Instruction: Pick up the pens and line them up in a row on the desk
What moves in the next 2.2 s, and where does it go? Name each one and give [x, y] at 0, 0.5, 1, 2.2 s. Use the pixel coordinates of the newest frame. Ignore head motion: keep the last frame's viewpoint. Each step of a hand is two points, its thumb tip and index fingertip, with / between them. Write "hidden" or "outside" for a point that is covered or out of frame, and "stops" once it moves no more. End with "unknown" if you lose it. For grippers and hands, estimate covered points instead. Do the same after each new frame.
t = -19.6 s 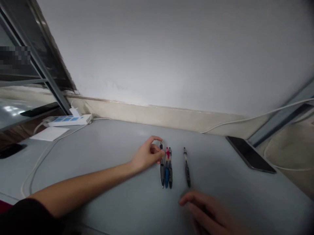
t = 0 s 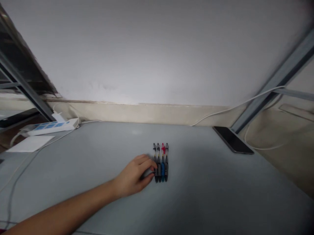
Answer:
black pen with grey grip: [166, 163] [166, 163] [166, 163] [180, 164]
left hand: [151, 173]/[155, 173] [151, 172]/[156, 172] [149, 171]/[153, 172] [156, 177]/[167, 168]

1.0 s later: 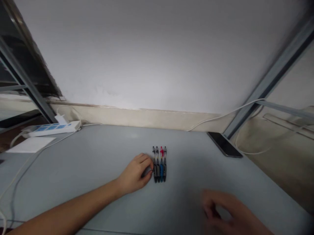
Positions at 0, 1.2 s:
black pen with grey grip: [165, 164] [177, 165]
left hand: [148, 171]/[152, 173] [155, 177]/[166, 169]

